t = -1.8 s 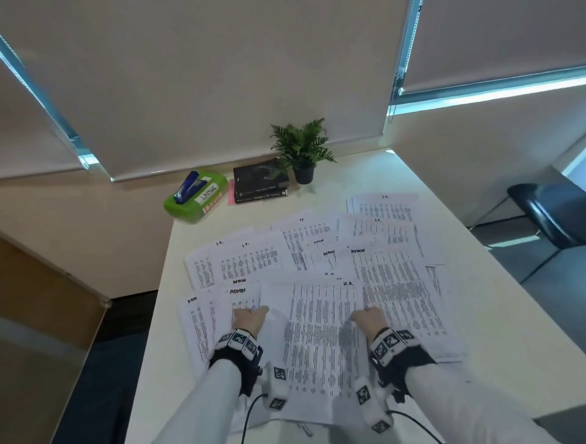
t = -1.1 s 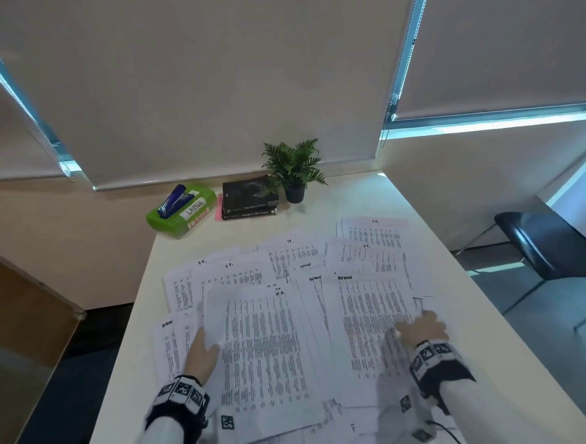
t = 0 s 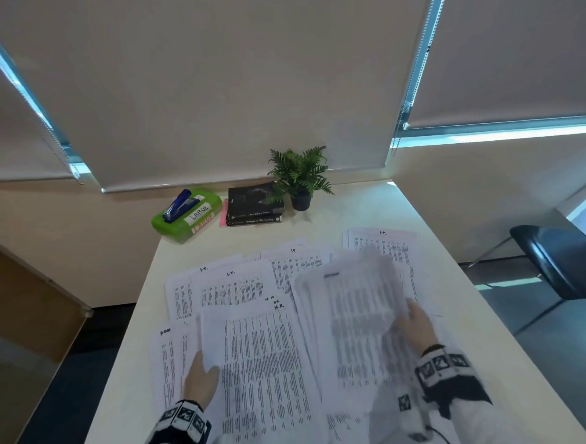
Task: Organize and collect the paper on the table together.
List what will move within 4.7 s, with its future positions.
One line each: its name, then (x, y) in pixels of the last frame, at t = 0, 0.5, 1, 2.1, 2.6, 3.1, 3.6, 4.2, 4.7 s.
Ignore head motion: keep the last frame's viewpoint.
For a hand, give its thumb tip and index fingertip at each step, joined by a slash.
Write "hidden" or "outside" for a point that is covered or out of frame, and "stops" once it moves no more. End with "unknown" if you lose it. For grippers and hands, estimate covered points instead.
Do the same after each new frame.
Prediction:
stack of printed white papers: (261, 371) (287, 350) (264, 357) (252, 357) (270, 335) (264, 336) (261, 348) (257, 351) (253, 364)
left hand: (215, 367)/(199, 350) (208, 329)/(210, 337) (228, 360)/(212, 345) (216, 368)/(196, 356) (232, 344)/(214, 335) (228, 346)/(211, 336) (208, 334)/(207, 339) (221, 366)/(203, 351) (212, 374)/(198, 358)
right hand: (397, 320)/(395, 305) (332, 322)/(341, 301) (395, 313)/(404, 312) (370, 326)/(379, 306) (412, 277)/(416, 280) (399, 266)/(402, 268) (366, 268)/(378, 264) (420, 351)/(459, 354) (415, 350)/(428, 341)

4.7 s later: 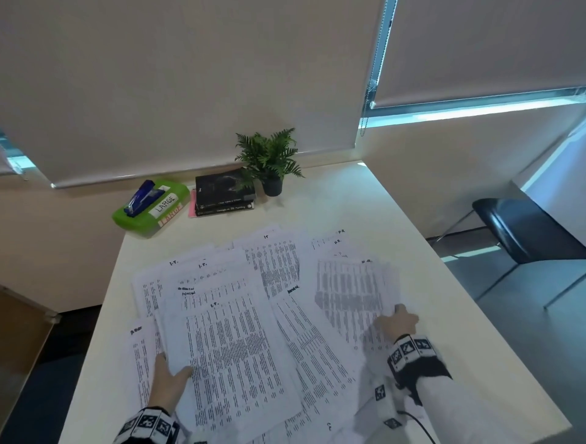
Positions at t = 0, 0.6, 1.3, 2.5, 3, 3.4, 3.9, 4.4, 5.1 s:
stack of printed white papers: (231, 352) (231, 353) (225, 359) (206, 367) (202, 369) (211, 365) (235, 342) (237, 328) (349, 305)
left hand: (190, 367)/(174, 353) (188, 369)/(171, 354) (181, 376)/(162, 358) (158, 386)/(143, 370) (158, 386)/(141, 370) (162, 385)/(149, 369) (159, 351)/(154, 356) (203, 343)/(174, 327) (207, 359)/(155, 358)
right hand: (387, 322)/(399, 313) (395, 291)/(396, 295) (367, 307)/(368, 311) (377, 252)/(380, 251) (327, 327)/(331, 314) (357, 298)/(351, 288) (288, 302)/(294, 285) (282, 296)/(296, 292) (361, 307)/(376, 299)

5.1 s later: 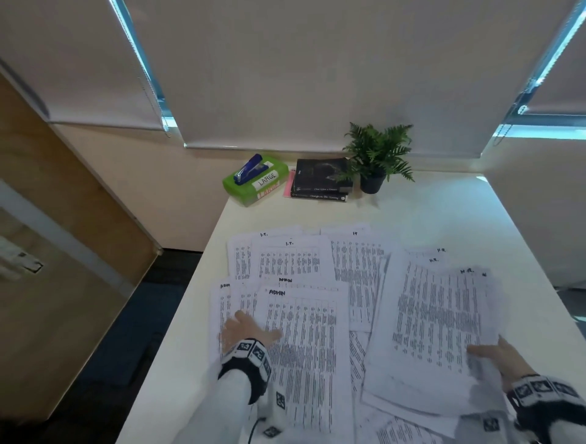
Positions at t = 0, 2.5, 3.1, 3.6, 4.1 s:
stack of printed white papers: (435, 334) hidden (420, 321) (418, 324) (414, 323)

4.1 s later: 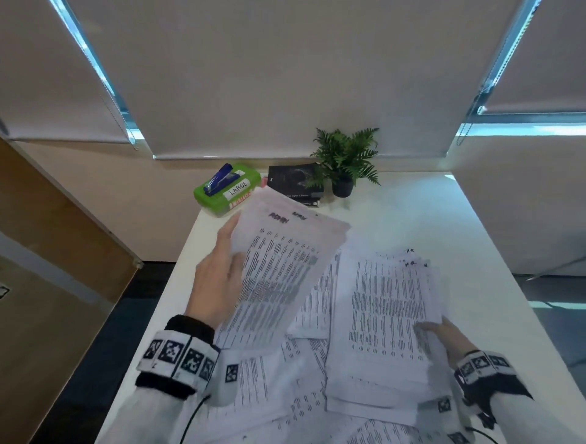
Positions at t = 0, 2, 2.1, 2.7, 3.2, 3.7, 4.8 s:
stack of printed white papers: (386, 325) (420, 324) (420, 325) (415, 335) (411, 319) (387, 323) (384, 324)
left hand: (246, 251)/(237, 209) (297, 267)/(303, 251) (290, 254)/(301, 233) (367, 313)/(353, 275) (213, 336)/(179, 337) (204, 344)/(180, 347) (229, 316)/(204, 313)
right hand: (410, 319)/(438, 316) (461, 347)/(479, 331) (456, 340)/(461, 320) (468, 307)/(446, 319) (432, 319)/(454, 297) (404, 316)/(425, 304) (413, 321)/(424, 305)

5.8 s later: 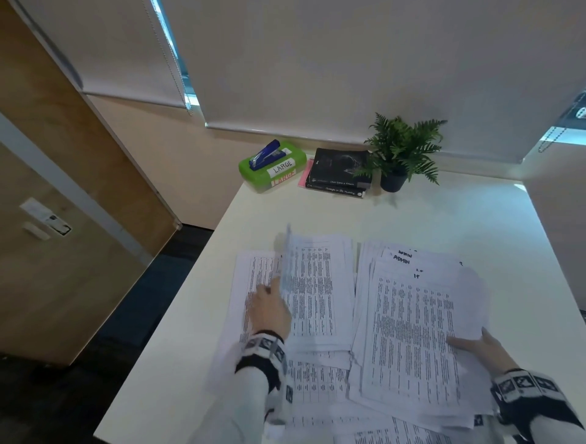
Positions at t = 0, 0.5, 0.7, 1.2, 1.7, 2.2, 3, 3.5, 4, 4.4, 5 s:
stack of printed white papers: (418, 334) (419, 333) (418, 332) (435, 341) (436, 341) (434, 341) (414, 319) (332, 324) (271, 319) (263, 320) (264, 318)
left hand: (280, 301)/(276, 277) (272, 301)/(264, 275) (252, 336)/(252, 304) (290, 342)/(268, 329) (292, 335)/(283, 313) (256, 320)/(219, 306) (211, 227)/(204, 202) (297, 316)/(276, 292) (241, 322)/(228, 297) (234, 324)/(218, 302) (236, 325)/(217, 303)
right hand: (436, 327)/(466, 324) (435, 333)/(471, 325) (440, 337)/(462, 325) (471, 354)/(476, 336) (461, 350)/(484, 335) (465, 350)/(477, 338) (447, 324)/(450, 302) (376, 324)/(373, 318) (401, 347)/(410, 342) (403, 365)/(422, 344) (423, 330)/(422, 325)

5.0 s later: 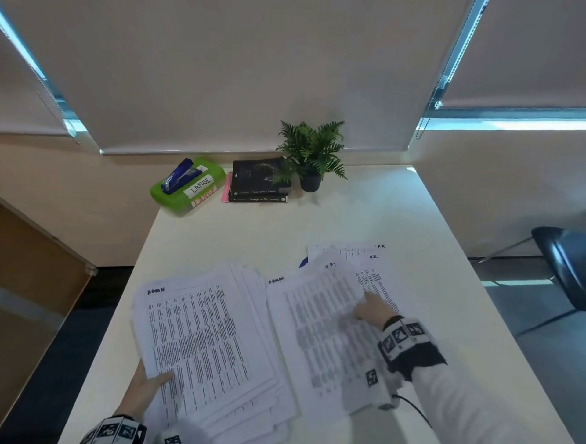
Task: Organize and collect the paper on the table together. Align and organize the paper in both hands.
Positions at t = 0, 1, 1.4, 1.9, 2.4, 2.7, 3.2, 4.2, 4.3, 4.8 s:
stack of printed white papers: (209, 350) (221, 340) (223, 339) (246, 334) (259, 312) (263, 305) (290, 251) (296, 255) stops
left hand: (177, 367)/(150, 350) (190, 354)/(169, 331) (188, 357)/(165, 337) (212, 349)/(194, 331) (215, 300)/(210, 311) (221, 317)/(202, 304) (239, 274)/(224, 253) (263, 268)/(246, 250) (264, 271)/(240, 246) (262, 259)/(242, 238)
right hand: (361, 313)/(358, 308) (408, 277)/(404, 268) (344, 280)/(348, 268) (387, 247)/(384, 238) (300, 308)/(305, 288) (301, 308)/(320, 283) (324, 258)/(319, 246) (324, 269)/(333, 237) (325, 278)/(336, 241) (330, 262)/(342, 236)

